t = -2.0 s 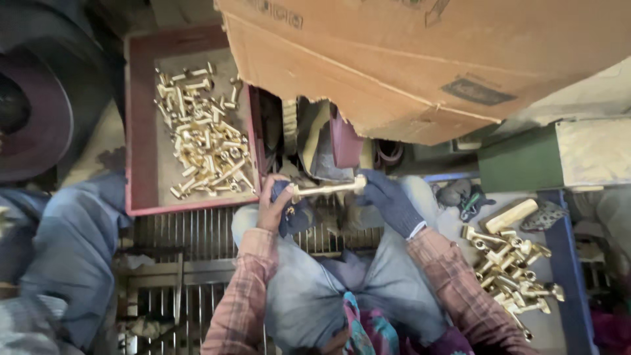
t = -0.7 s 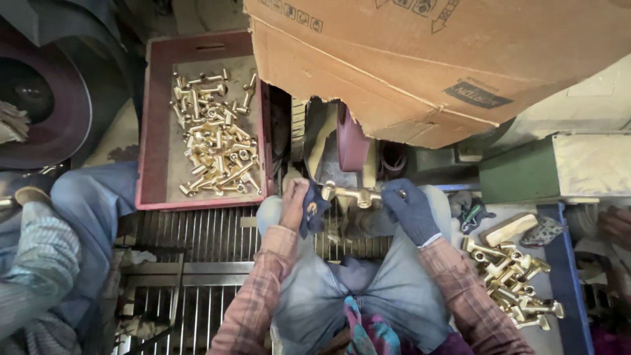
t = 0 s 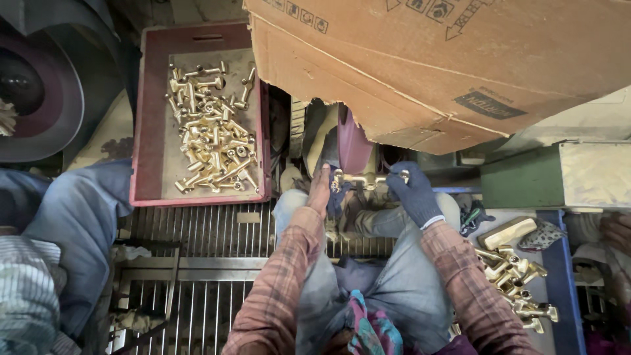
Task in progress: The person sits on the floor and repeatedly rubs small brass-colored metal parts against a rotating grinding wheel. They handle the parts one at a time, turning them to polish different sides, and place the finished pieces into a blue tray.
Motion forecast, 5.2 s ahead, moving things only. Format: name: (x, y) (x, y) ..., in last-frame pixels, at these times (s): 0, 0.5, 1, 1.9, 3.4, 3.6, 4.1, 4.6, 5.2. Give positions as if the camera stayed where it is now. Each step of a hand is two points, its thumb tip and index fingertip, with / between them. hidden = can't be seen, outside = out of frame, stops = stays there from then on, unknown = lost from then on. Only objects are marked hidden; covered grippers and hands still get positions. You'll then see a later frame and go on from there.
brass faucet fitting: (371, 179) (368, 176) (365, 176) (379, 190) (373, 191) (363, 203) (337, 177) stops
dark blue rag: (336, 191) (337, 191) (337, 194) (337, 206) (331, 209) (320, 213) (299, 192) stops
left hand: (324, 166)/(333, 169) (324, 163)/(329, 164) (324, 166)/(329, 169) (328, 182)/(333, 185) (331, 187)/(332, 185) (319, 194)/(322, 187) (298, 166)/(300, 164) (297, 162)/(301, 164) (297, 161)/(302, 164)
right hand: (390, 179)/(394, 171) (387, 168)/(387, 165) (386, 164)/(383, 169) (402, 192)/(403, 181) (401, 193)/(395, 184) (397, 210)/(393, 189) (368, 180)/(372, 161) (365, 176)/(364, 166) (365, 173)/(363, 166)

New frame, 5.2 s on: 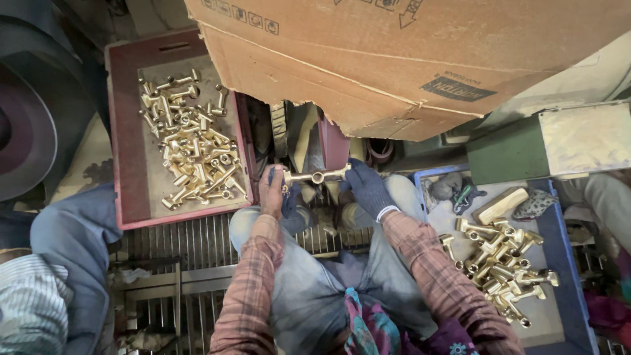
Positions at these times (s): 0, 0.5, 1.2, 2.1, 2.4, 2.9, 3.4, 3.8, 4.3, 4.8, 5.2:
brass faucet fitting: (317, 177) (318, 176) (319, 168) (320, 181) (319, 174) (334, 196) (349, 215) (359, 208) (353, 176) stops
dark blue rag: (287, 196) (289, 197) (287, 184) (287, 202) (289, 197) (301, 237) (290, 236) (315, 212) (320, 191) (328, 194) (328, 197)
left hand: (279, 167)/(285, 169) (282, 174)/(283, 171) (290, 170)/(292, 173) (282, 173)/(288, 171) (285, 171)/(292, 167) (289, 215)/(300, 205) (260, 216)/(286, 210) (305, 184)/(319, 185) (308, 168)/(315, 171) (315, 169)/(322, 173) (317, 174)/(327, 179)
right hand: (349, 172)/(347, 164) (352, 167)/(345, 166) (353, 157)/(347, 168) (356, 177)/(351, 166) (354, 166)/(346, 171) (364, 179)/(356, 188) (354, 253)/(348, 232) (380, 216)/(381, 194) (372, 176)/(373, 161) (367, 164)/(370, 172) (366, 165)/(370, 176)

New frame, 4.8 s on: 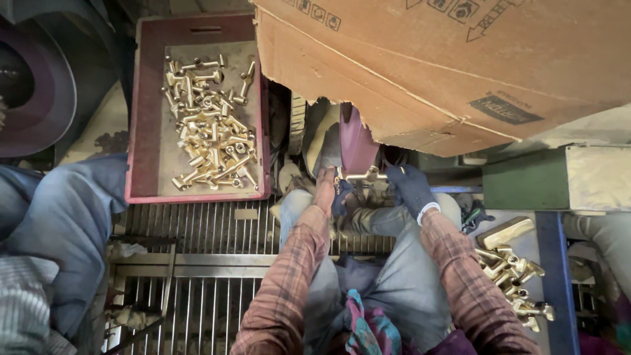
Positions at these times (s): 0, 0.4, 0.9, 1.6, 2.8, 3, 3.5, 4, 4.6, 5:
brass faucet fitting: (372, 176) (372, 177) (374, 180) (372, 175) (335, 172) (335, 172) (333, 178) (337, 176) (344, 189) (372, 184)
dark blue rag: (340, 192) (340, 196) (334, 192) (337, 192) (300, 188) (300, 188) (298, 195) (301, 194) (306, 210) (331, 199)
left hand: (330, 166)/(337, 170) (333, 171)/(342, 177) (323, 166)/(328, 170) (330, 164)/(342, 176) (297, 159)/(300, 159) (298, 159)/(301, 160) (295, 162)/(299, 170) (300, 166)/(307, 164) (307, 178)/(312, 183) (325, 167)/(333, 170)
right hand: (390, 169)/(391, 177) (389, 169)/(390, 181) (396, 185)/(404, 168) (388, 167)/(392, 181) (373, 172)/(367, 164) (374, 169)/(366, 169) (375, 180)/(366, 179) (375, 176)/(366, 179) (375, 184)/(373, 182) (401, 183)/(397, 178)

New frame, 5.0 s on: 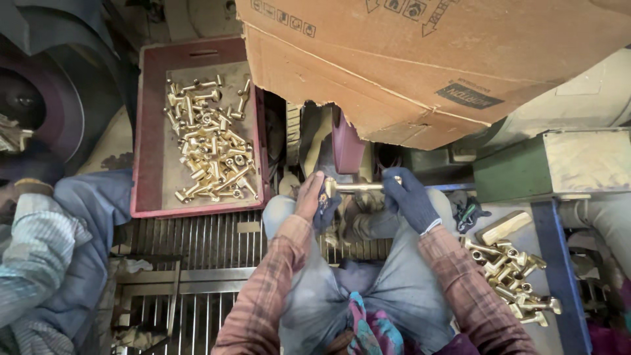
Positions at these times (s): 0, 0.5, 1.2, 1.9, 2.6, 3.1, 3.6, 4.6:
brass faucet fitting: (363, 186) (363, 174) (362, 179) (359, 174) (361, 186) (332, 181) stops
dark blue rag: (326, 204) (334, 195) (334, 200) (331, 193) (325, 205) (299, 199) stops
left hand: (319, 174)/(327, 178) (322, 166)/(324, 168) (323, 175)/(334, 182) (319, 164)/(324, 169) (326, 182)/(327, 181) (291, 173)/(295, 173) (292, 167)/(296, 175) (295, 172)/(299, 172)
right hand: (388, 181)/(385, 178) (383, 166)/(381, 166) (380, 164)/(381, 177) (377, 171)/(379, 166) (386, 181)/(382, 183) (369, 182)/(362, 173) (362, 173)/(356, 180) (366, 183)/(360, 172)

